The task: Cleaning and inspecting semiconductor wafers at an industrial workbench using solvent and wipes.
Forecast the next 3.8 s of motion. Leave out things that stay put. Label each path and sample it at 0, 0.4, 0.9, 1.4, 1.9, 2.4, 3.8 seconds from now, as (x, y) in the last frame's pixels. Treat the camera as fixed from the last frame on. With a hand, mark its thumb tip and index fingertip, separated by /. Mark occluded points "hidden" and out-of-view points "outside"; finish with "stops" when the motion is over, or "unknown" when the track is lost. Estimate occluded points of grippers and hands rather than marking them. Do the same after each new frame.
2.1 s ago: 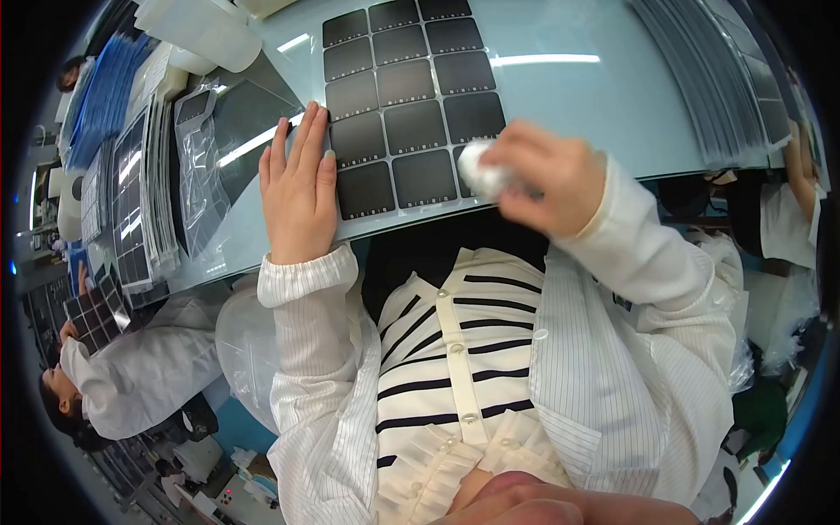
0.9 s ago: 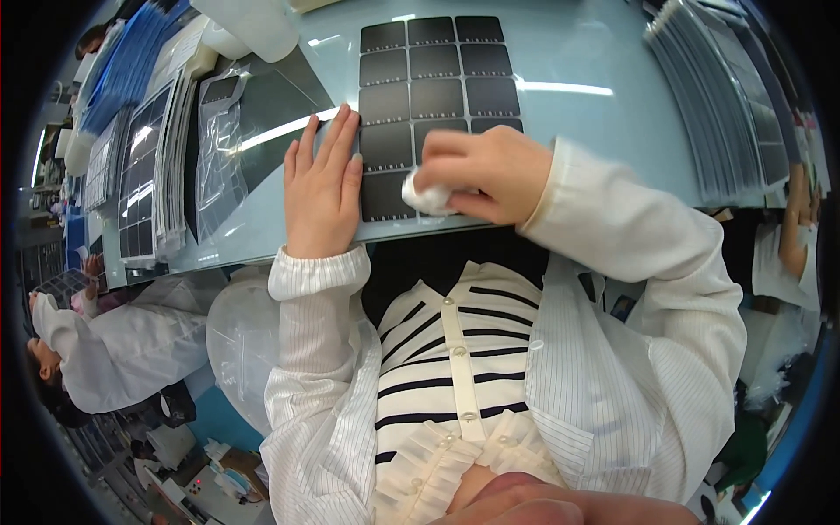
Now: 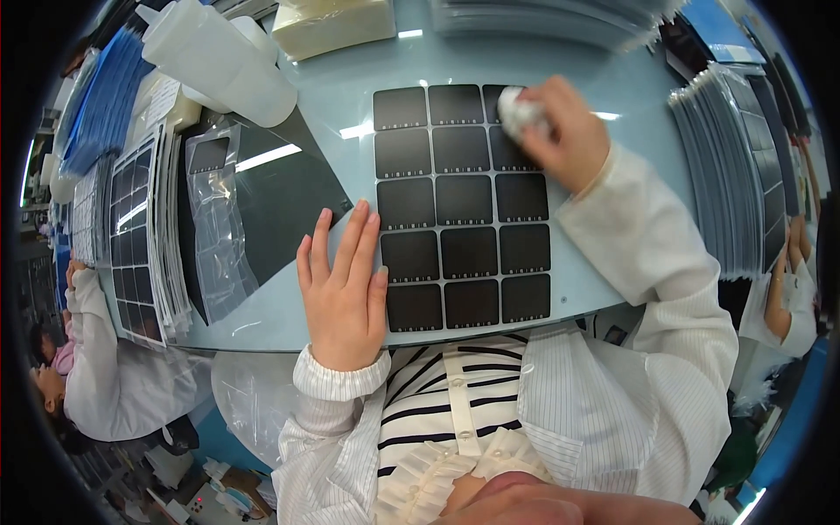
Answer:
crumpled white wipe: (520, 113) (461, 183) (427, 126) (383, 176) (376, 172) (514, 134) (505, 108)
right hand: (528, 129)/(525, 100) (480, 193)/(470, 172) (443, 137)/(437, 113) (412, 190)/(391, 165) (396, 190)/(382, 164) (523, 147)/(523, 124) (507, 113)/(514, 92)

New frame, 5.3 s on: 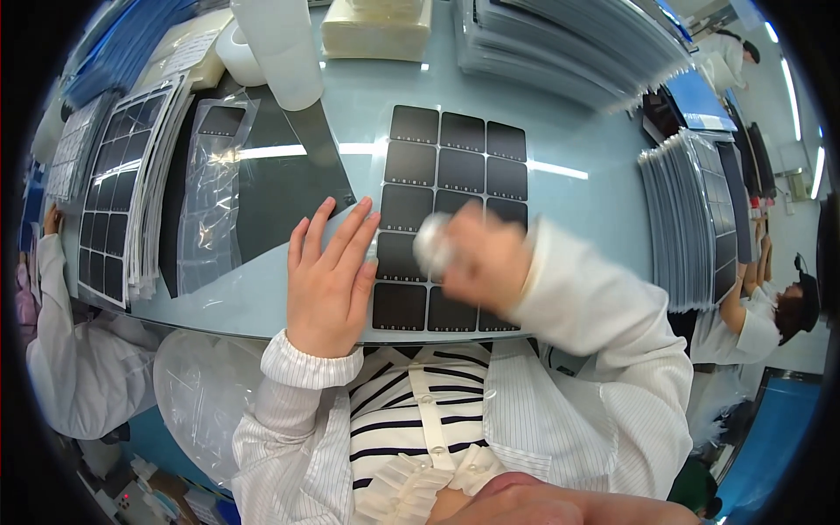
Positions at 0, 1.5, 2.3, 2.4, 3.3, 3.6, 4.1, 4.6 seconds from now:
crumpled white wipe: (434, 244) (449, 189) (475, 244) (434, 308) (607, 205) stops
clear sheet of dark panels: (455, 210) (455, 210) (455, 210) (455, 210) (455, 210) (458, 212) (502, 199) (728, 232)
left hand: (369, 262)/(376, 215) (318, 246)/(342, 234) (326, 250)/(343, 241) (326, 251)/(343, 241) (357, 275)/(379, 245) (358, 273)/(381, 245) (361, 274)/(373, 242) (358, 274)/(369, 243)
right hand: (466, 254)/(459, 228) (447, 209)/(455, 183) (478, 256)/(490, 233) (454, 306)/(456, 284) (581, 304)/(551, 280) (544, 287)/(527, 273) (558, 286)/(565, 256) (752, 309)/(756, 306)

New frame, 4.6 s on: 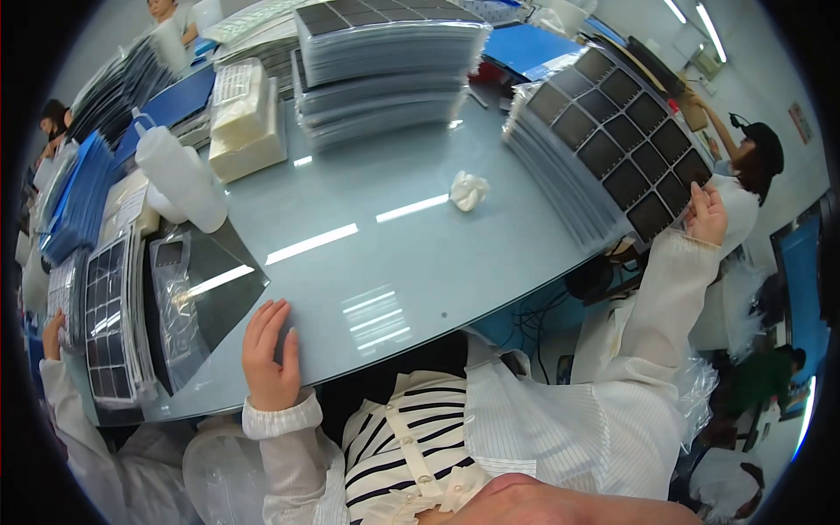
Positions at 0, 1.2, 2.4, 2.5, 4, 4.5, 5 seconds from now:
clear sheet of dark panels: (619, 136) (595, 135) stops
clear sheet of dark panels: (390, 13) (372, 7) (362, 338) (363, 342) (379, 373) (353, 383) (341, 385)
left hand: (289, 336)/(287, 310) (294, 329)/(293, 310) (314, 374)/(281, 326) (320, 376)/(284, 328) (282, 397)/(247, 360) (257, 405)/(223, 372) unknown
right hand: (691, 183)/(694, 178) (427, 39)/outside (462, 285)/(451, 271) (469, 283)/(453, 276) (467, 330)/(480, 328) (445, 362)/(454, 347) (445, 367)/(438, 353)

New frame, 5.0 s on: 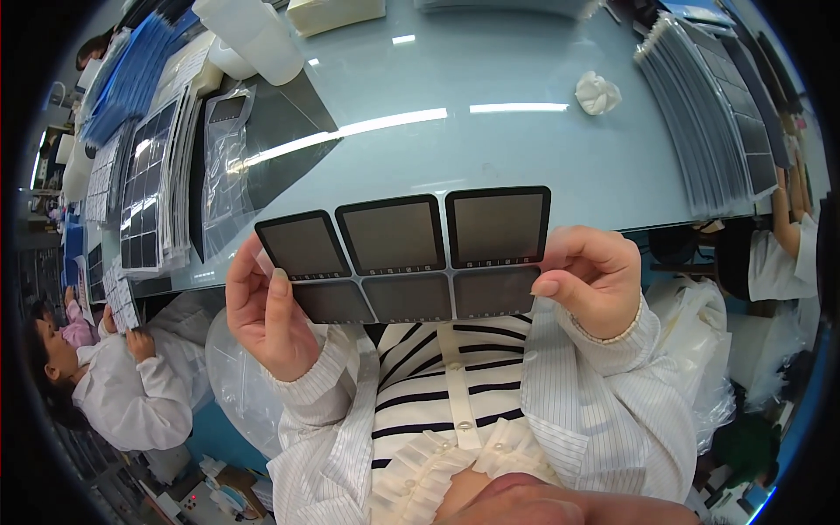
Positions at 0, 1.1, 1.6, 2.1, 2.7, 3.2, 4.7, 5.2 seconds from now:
clear sheet of dark panels: (404, 276) (420, 275) (456, 243) (429, 246) (454, 245) (503, 249) (533, 225) (475, 232)
small dark square panel: hidden hidden hidden (432, 293) (453, 295) (497, 298) (532, 250) (476, 249)
small dark square panel: hidden hidden hidden hidden hidden hidden (428, 310) (380, 319)
right hand: (537, 285)/(534, 265) (598, 218)/(543, 214) (606, 196)/(590, 173) (603, 181)/(587, 161) (619, 179)/(599, 167) (650, 178)/(639, 155) (717, 153)/(701, 114) (690, 117)/(668, 74)

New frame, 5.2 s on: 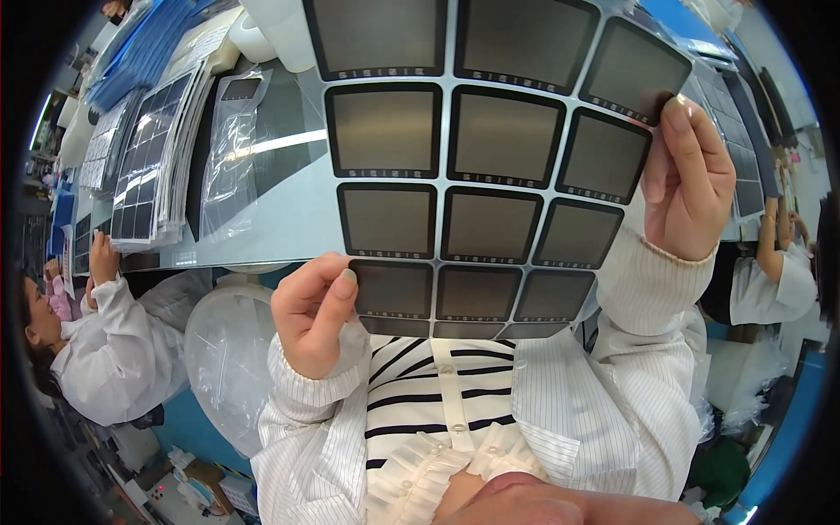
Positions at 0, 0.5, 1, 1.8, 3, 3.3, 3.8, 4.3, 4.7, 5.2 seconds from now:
clear sheet of dark panels: (490, 210) (463, 197) (450, 167) (441, 159) (418, 178) (429, 176) (429, 178) (443, 162) (487, 144) (506, 110)
small dark square panel: (490, 226) (463, 208) (450, 168) (441, 160) (397, 164) (390, 165) (299, 224) (306, 247) (337, 226) (324, 273)
small dark square panel: (391, 289) (371, 276) (363, 245) (362, 235) (388, 227) (385, 227) (381, 229) (392, 217) (406, 179) (401, 165)
left hand: (347, 278)/(363, 271) (325, 266)/(340, 254) (338, 278)/(332, 237) (343, 263)/(321, 206) (420, 169)/(388, 194) (403, 171)/(380, 195) (268, 212)/(309, 191) (255, 202)/(317, 198) (355, 202)/(366, 188) (352, 250)/(359, 260)
right hand: (682, 122)/(664, 86) (659, 85)/(635, 48) (636, 53)/(609, 21) (597, 41)/(572, 22) (433, 194)/(415, 178) (458, 179)/(440, 155) (489, 176)/(477, 143) (504, 49)/(494, 41) (673, 34)/(642, 5) (697, 21)/outside

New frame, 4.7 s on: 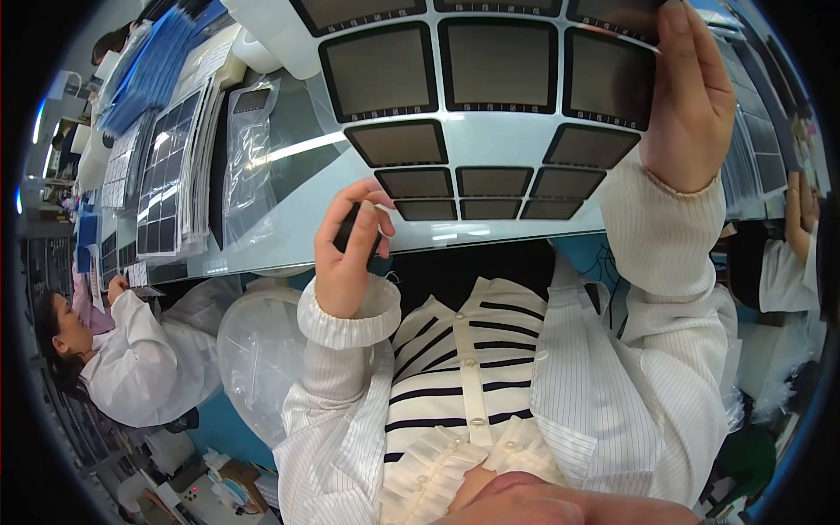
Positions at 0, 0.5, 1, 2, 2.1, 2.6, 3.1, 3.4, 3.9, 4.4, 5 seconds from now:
clear sheet of dark panels: (493, 140) (507, 105) (539, 116) (517, 169) (519, 172) (492, 144) (473, 156) (443, 180) (545, 108) (508, 128) (529, 91)
small dark square panel: (354, 230) (344, 277) (359, 303) (361, 290) (376, 289) (355, 275) (315, 248) (330, 252) (256, 240) (331, 251) (328, 290)
small dark square panel: (415, 182) (404, 170) (432, 192) (429, 255) (445, 269) (426, 251) (353, 208) (334, 241) (256, 240) (331, 251) (328, 290)
left hand: (370, 206)/(381, 191) (370, 254)/(378, 262) (398, 286)/(391, 292) (415, 285)/(417, 258) (412, 288)/(422, 272) (405, 272)/(413, 253) (400, 223)/(300, 162) (418, 260)/(326, 180) (254, 208)/(229, 166) (303, 219)/(346, 207) (356, 262)/(363, 293)
right hand: (675, 8)/outside outside (717, 19)/outside (647, 15)/(628, 6) (584, 30)/(553, 18) (546, 25)/(527, 19) (678, 69)/(665, 34) (695, 89)/(681, 49) (740, 88)/(729, 53) (705, 14)/outside outside

